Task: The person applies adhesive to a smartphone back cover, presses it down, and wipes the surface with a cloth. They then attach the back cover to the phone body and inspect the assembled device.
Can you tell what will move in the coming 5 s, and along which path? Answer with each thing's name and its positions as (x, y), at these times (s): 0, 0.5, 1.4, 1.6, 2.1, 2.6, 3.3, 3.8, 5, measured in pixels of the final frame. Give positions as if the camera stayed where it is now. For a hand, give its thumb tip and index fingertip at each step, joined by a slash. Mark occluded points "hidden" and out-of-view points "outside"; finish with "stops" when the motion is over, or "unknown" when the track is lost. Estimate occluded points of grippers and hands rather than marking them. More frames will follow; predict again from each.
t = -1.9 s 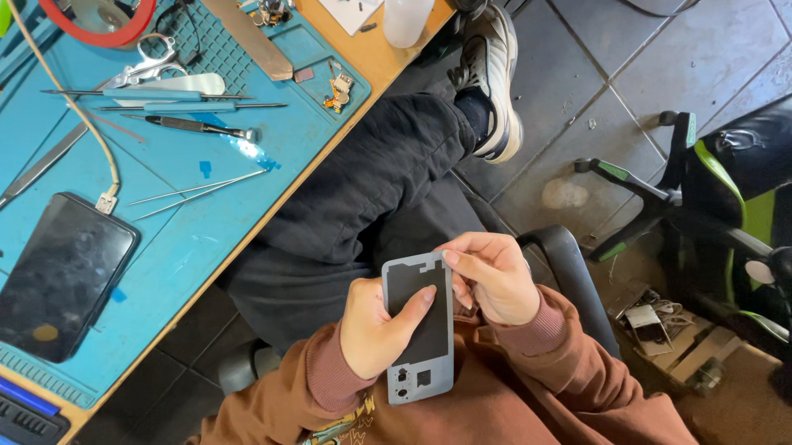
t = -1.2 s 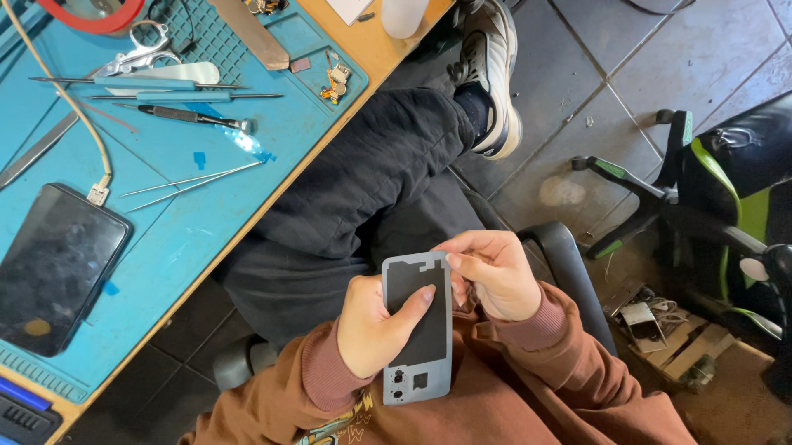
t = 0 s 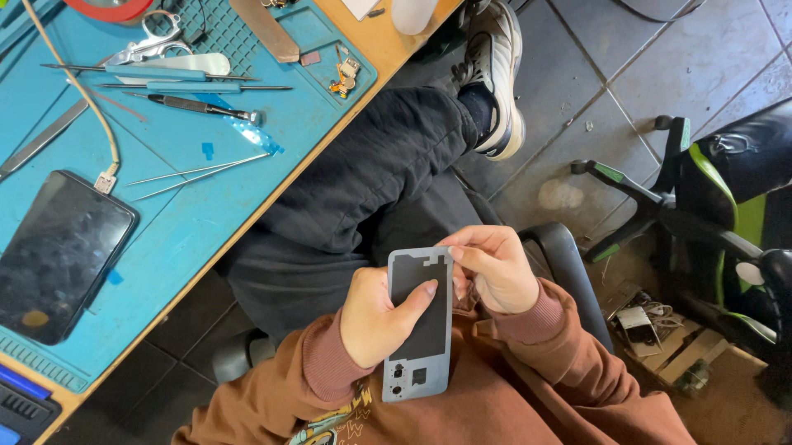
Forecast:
left hand: (434, 289)/(438, 296) (434, 291)/(439, 296) (436, 296)/(437, 305) (434, 293)/(423, 311) (441, 286)/(430, 311) (443, 286)/(432, 312) (442, 284)/(435, 303) (435, 291)/(424, 314) (439, 294)/(419, 320)
right hand: (453, 254)/(439, 258) (446, 258)/(443, 267) (453, 263)/(453, 271) (460, 249)/(448, 274) (455, 274)/(453, 275) (457, 273)/(456, 276) (457, 259)/(451, 265) (451, 263)/(451, 266) (427, 267)/(433, 261)

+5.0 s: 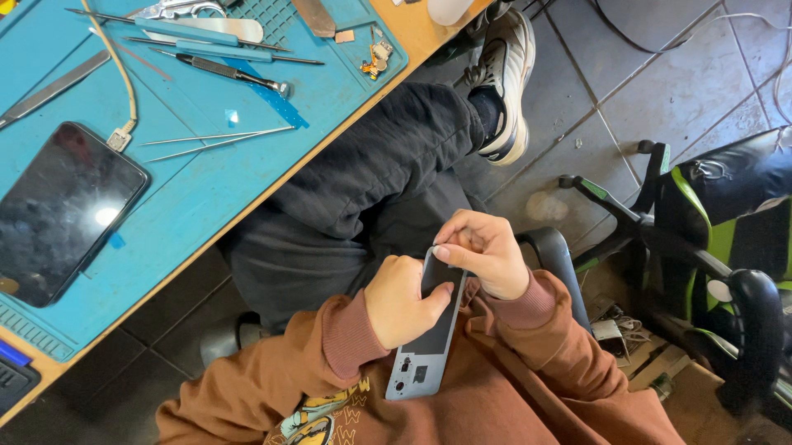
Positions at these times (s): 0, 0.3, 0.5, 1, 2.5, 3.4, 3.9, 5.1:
gray smartphone back cover: (428, 324) (430, 327) (427, 324) (422, 311) (412, 314) (377, 224) (387, 233) (370, 245)
left hand: (444, 283)/(423, 308) (451, 289)/(428, 310) (451, 291)/(436, 310) (444, 276)/(431, 294) (433, 278)/(423, 298) (360, 233)/(367, 232) (406, 259)/(393, 243) (388, 264)/(382, 254)
right hand: (435, 256)/(440, 251) (434, 259)/(440, 262) (435, 242)/(431, 254) (498, 235)/(494, 245) (459, 240)/(456, 247) (425, 298)/(414, 285) (415, 289)/(421, 298) (444, 300)/(449, 271)

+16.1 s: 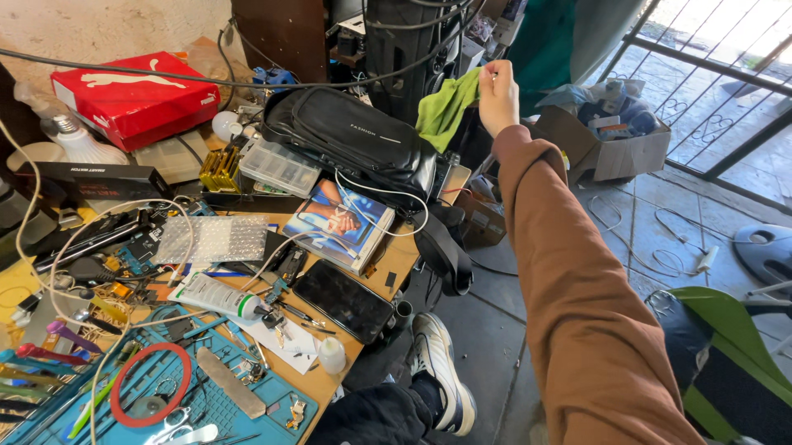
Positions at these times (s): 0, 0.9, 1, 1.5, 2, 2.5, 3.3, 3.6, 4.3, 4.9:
green cloth: (445, 109) (527, 258) (540, 283) outside outside outside outside outside outside outside

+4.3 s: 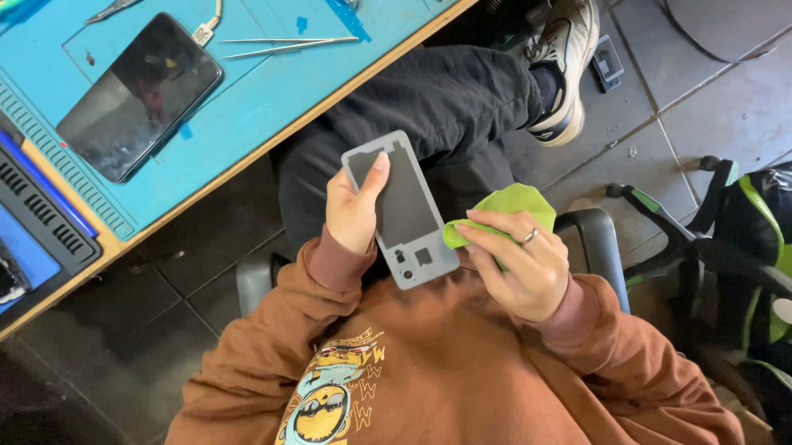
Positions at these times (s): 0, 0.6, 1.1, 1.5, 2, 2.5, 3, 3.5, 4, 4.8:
gray smartphone back cover: (400, 210) (403, 183) (390, 196) (399, 198) (380, 197) (384, 190) (382, 200) (383, 204) (372, 202) (383, 183)
green cloth: (507, 215) (498, 227) (504, 218) (518, 218) (556, 204) (535, 211) (518, 220) (524, 222) (566, 190) (495, 230)
left hand: (388, 166)/(392, 173) (418, 195)/(418, 177) (409, 211)/(405, 189) (416, 211)/(413, 191) (399, 212)/(399, 190) (406, 216)/(400, 205) (433, 222)/(414, 193) (438, 227)/(419, 196) (415, 211)/(407, 192) (419, 211)/(436, 187)
right hand: (473, 247)/(462, 236) (491, 213)/(493, 204) (451, 252)/(439, 238) (463, 254)/(452, 252) (517, 230)/(508, 226) (488, 249)/(471, 233) (466, 260)/(453, 256) (468, 257)/(466, 265) (550, 185)/(550, 176) (479, 244)/(487, 244)

